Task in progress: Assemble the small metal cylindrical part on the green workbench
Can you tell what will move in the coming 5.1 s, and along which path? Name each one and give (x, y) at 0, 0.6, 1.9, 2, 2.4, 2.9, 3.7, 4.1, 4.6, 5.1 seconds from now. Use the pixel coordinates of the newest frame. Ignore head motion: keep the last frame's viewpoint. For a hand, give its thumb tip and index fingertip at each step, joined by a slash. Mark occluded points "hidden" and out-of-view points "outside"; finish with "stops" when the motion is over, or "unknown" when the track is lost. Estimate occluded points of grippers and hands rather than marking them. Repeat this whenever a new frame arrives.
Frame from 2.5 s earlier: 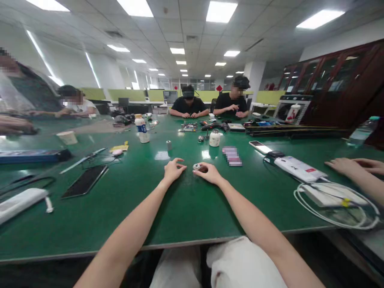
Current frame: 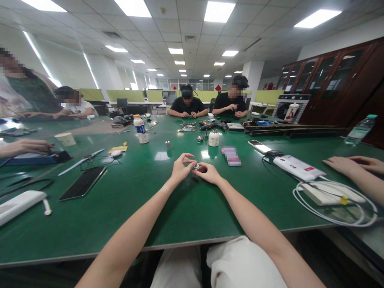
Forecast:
left hand: (195, 163)/(193, 158) (197, 165)/(193, 159) (194, 163)/(191, 159) (195, 163)/(192, 160) (197, 165)/(194, 160) (199, 165)/(196, 160) (197, 165)/(196, 159) (188, 161)/(185, 156) (185, 166)/(184, 162) (196, 164)/(194, 160)

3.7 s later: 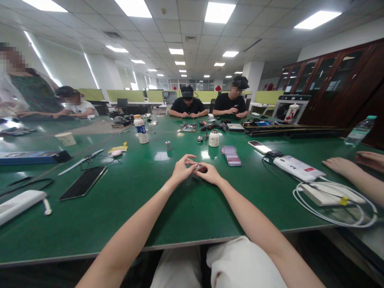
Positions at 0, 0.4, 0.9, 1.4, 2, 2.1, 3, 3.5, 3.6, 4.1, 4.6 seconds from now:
left hand: (197, 166)/(196, 159) (188, 161)/(185, 156) (186, 166)/(184, 162) (196, 164)/(194, 160) (195, 163)/(196, 160) (196, 164)/(196, 161) (174, 162)/(173, 159) (179, 164)/(177, 161) (184, 161)/(181, 159) (197, 165)/(194, 162) (192, 161)/(190, 159)

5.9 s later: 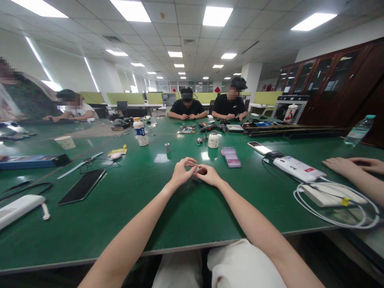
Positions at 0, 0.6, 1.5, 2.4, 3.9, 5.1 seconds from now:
left hand: (196, 168)/(196, 163) (192, 161)/(189, 159) (195, 165)/(191, 158) (197, 167)/(195, 160) (196, 166)/(194, 162) (184, 159)/(182, 157)

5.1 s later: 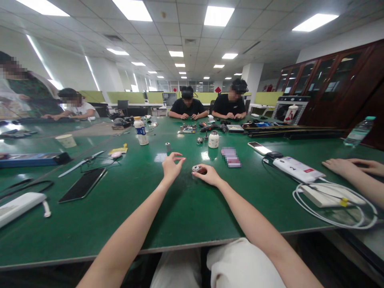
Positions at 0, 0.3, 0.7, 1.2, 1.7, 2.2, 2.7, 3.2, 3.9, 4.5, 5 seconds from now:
left hand: (184, 159)/(182, 157) (179, 168)/(176, 165) (183, 167)/(180, 164) (196, 166)/(194, 162) (198, 167)/(197, 163) (196, 167)/(195, 161) (198, 166)/(195, 159) (198, 166)/(193, 162) (177, 166)/(177, 161) (186, 165)/(184, 160) (196, 166)/(195, 161)

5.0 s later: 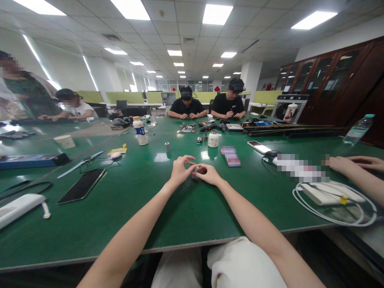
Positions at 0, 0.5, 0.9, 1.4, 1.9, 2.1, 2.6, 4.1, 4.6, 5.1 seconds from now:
left hand: (196, 166)/(195, 160) (196, 167)/(196, 161) (196, 167)/(196, 161) (195, 164)/(193, 159) (182, 156)/(178, 153) (175, 163)/(172, 161) (186, 162)/(183, 159) (195, 165)/(194, 160) (191, 159)/(187, 156) (196, 166)/(195, 161)

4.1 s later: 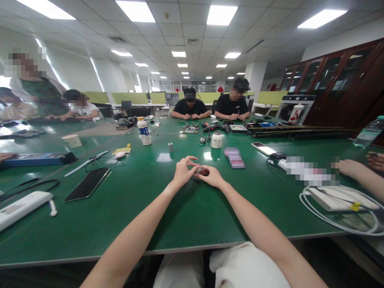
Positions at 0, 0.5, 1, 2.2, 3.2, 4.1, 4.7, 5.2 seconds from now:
left hand: (198, 166)/(197, 161) (195, 160)/(190, 157) (200, 167)/(198, 162) stops

